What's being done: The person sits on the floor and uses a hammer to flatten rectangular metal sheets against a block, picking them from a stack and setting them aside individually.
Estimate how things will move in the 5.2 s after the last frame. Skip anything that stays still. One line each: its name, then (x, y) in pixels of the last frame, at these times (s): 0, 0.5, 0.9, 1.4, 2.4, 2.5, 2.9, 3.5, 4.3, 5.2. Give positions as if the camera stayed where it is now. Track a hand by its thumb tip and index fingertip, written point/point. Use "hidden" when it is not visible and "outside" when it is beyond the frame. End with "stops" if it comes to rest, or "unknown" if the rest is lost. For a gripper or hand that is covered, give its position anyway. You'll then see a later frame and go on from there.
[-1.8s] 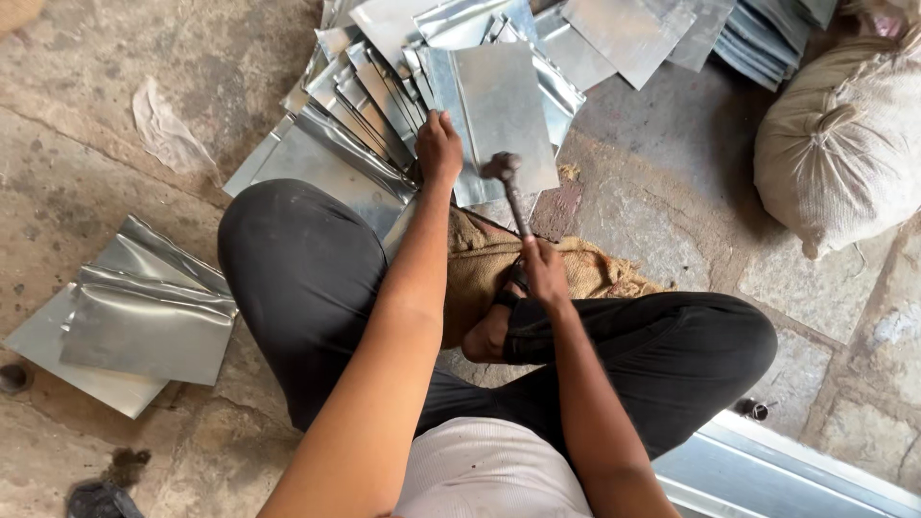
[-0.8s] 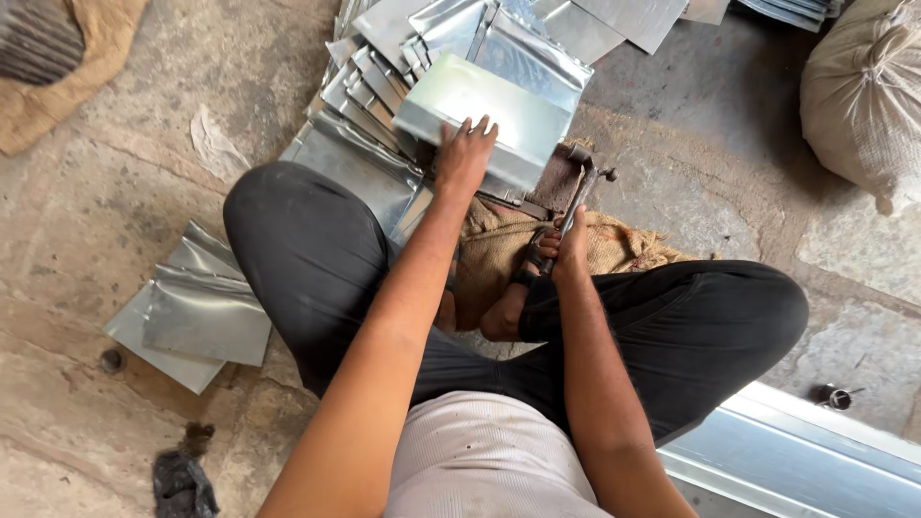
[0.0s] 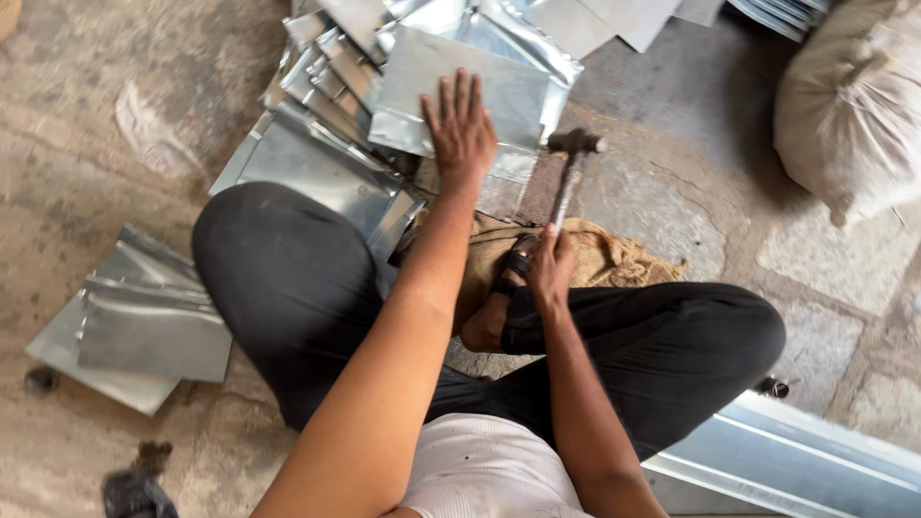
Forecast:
hammer: (568, 180) (520, 172) (833, 340) (703, 130) (561, 159) (607, 148) (560, 151) (585, 125) (559, 175) (572, 192)
rectangular metal sheet with folded edge: (460, 104) (464, 88) (471, 101) (460, 92) (464, 84) (467, 100) (461, 86) (464, 89) (465, 97) (469, 125)
left hand: (486, 108)/(474, 72) (481, 102)/(481, 68) (488, 102)/(488, 67) (484, 104)/(481, 67) (481, 99)/(468, 61) (478, 103)/(465, 65) (481, 107)/(465, 69) (481, 100)/(465, 61) (484, 113)/(467, 73) (496, 132)/(475, 95)
right hand: (551, 225)/(541, 237) (519, 227)/(516, 246) (759, 312)/(729, 273) (648, 237)/(638, 231) (568, 212)/(563, 221) (592, 212)/(578, 231) (566, 207)/(560, 225) (573, 197)/(558, 218) (558, 212)/(563, 225) (564, 218)/(550, 237)

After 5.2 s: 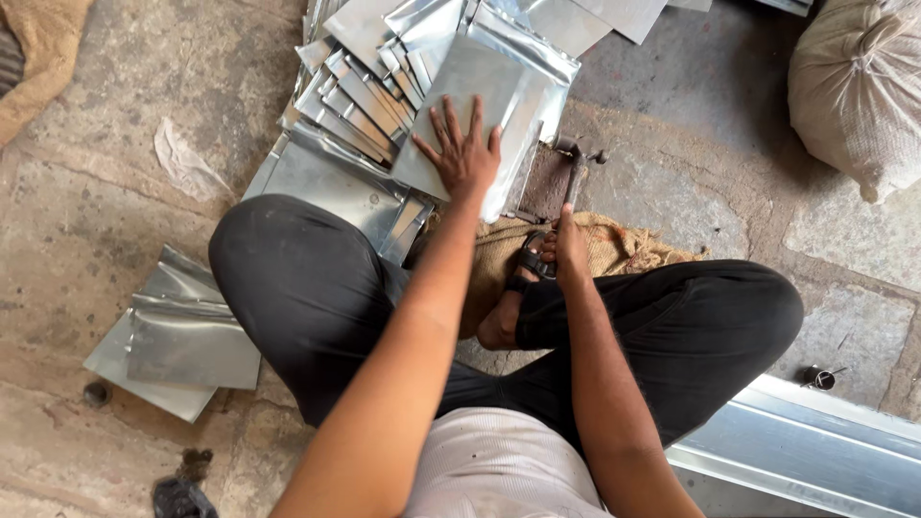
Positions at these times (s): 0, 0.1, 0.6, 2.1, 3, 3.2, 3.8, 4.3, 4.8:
hammer: (574, 180) (572, 179) (574, 144) (699, 174) (624, 161) (565, 129) (597, 141) (558, 175) (612, 127)
rectangular metal sheet with folded edge: (468, 122) (468, 120) (470, 100) (474, 96) (478, 93) (471, 90) (473, 98) (470, 98) (470, 91)
left hand: (493, 126)/(471, 94) (486, 117)/(461, 87) (466, 116)/(457, 82) (464, 111)/(447, 78) (457, 117)/(446, 73) (453, 115)/(442, 71) (458, 109)/(444, 72) (447, 114)/(442, 75) (455, 123)/(446, 81)
right hand: (569, 206)/(556, 226) (565, 208)/(551, 227) (559, 200)/(555, 209) (652, 207)/(627, 206) (570, 214)/(560, 217) (564, 210)/(559, 229) (576, 231)/(565, 247) (550, 237)/(551, 247) (580, 203)/(569, 210)

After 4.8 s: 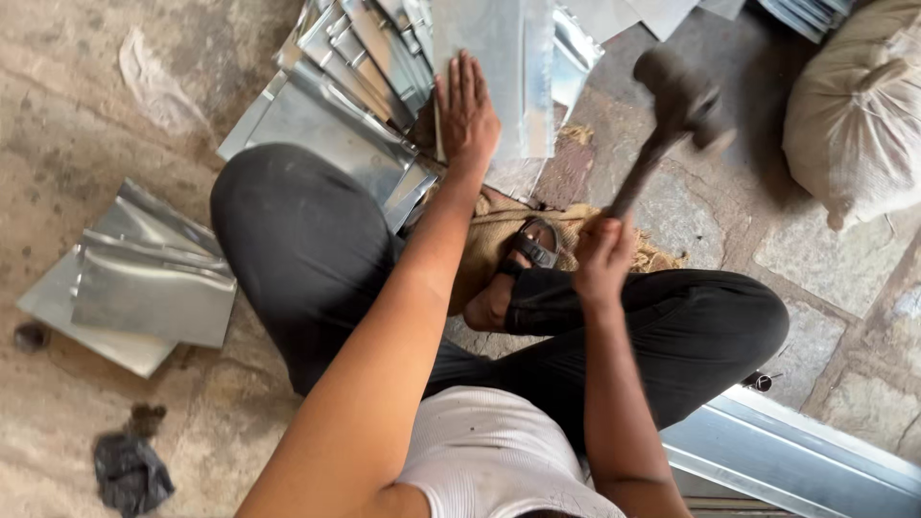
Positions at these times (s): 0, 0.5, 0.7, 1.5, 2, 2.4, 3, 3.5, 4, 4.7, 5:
hammer: (655, 147) (588, 136) (600, 170) (586, 200) (589, 193) (586, 197) (583, 143) (583, 145) (585, 188) (607, 173) (600, 163)
rectangular metal sheet with folded edge: (495, 72) (476, 62) (477, 66) (468, 74) (531, 5) (487, 139) (492, 145) (486, 145) (421, 6) outside outside
left hand: (473, 103)/(472, 55) (464, 101)/(458, 51) (465, 102)/(459, 53) (456, 100)/(402, 72) (498, 59)/(513, 36) (466, 193)/(498, 158) (479, 197)/(499, 164) (477, 196)/(496, 161) (403, 107)/(409, 93) outside (103, 30)/(73, 21)
right hand: (607, 219)/(590, 222) (585, 215)/(568, 231) (576, 227)/(560, 231) (565, 214)/(566, 225) (560, 211)/(563, 219) (555, 218)/(555, 225) (576, 202)/(576, 200) (588, 196)/(588, 203) (564, 210)/(559, 220) (574, 206)/(576, 217) (567, 212)/(578, 220)

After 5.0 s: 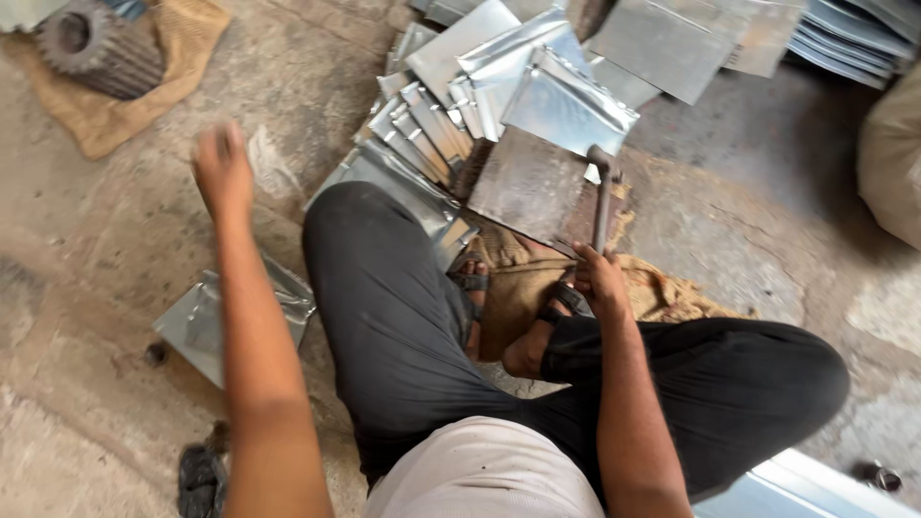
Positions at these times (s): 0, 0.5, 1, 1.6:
hammer: (602, 201) (606, 215) (597, 208) (593, 164)
left hand: (244, 132)/(232, 132) (374, 279)/(367, 282) (388, 260)/(371, 267) (454, 225)/(441, 193)
right hand: (578, 247)/(590, 254) (579, 254)/(592, 265) (565, 262)/(596, 253) (556, 256)/(560, 239)

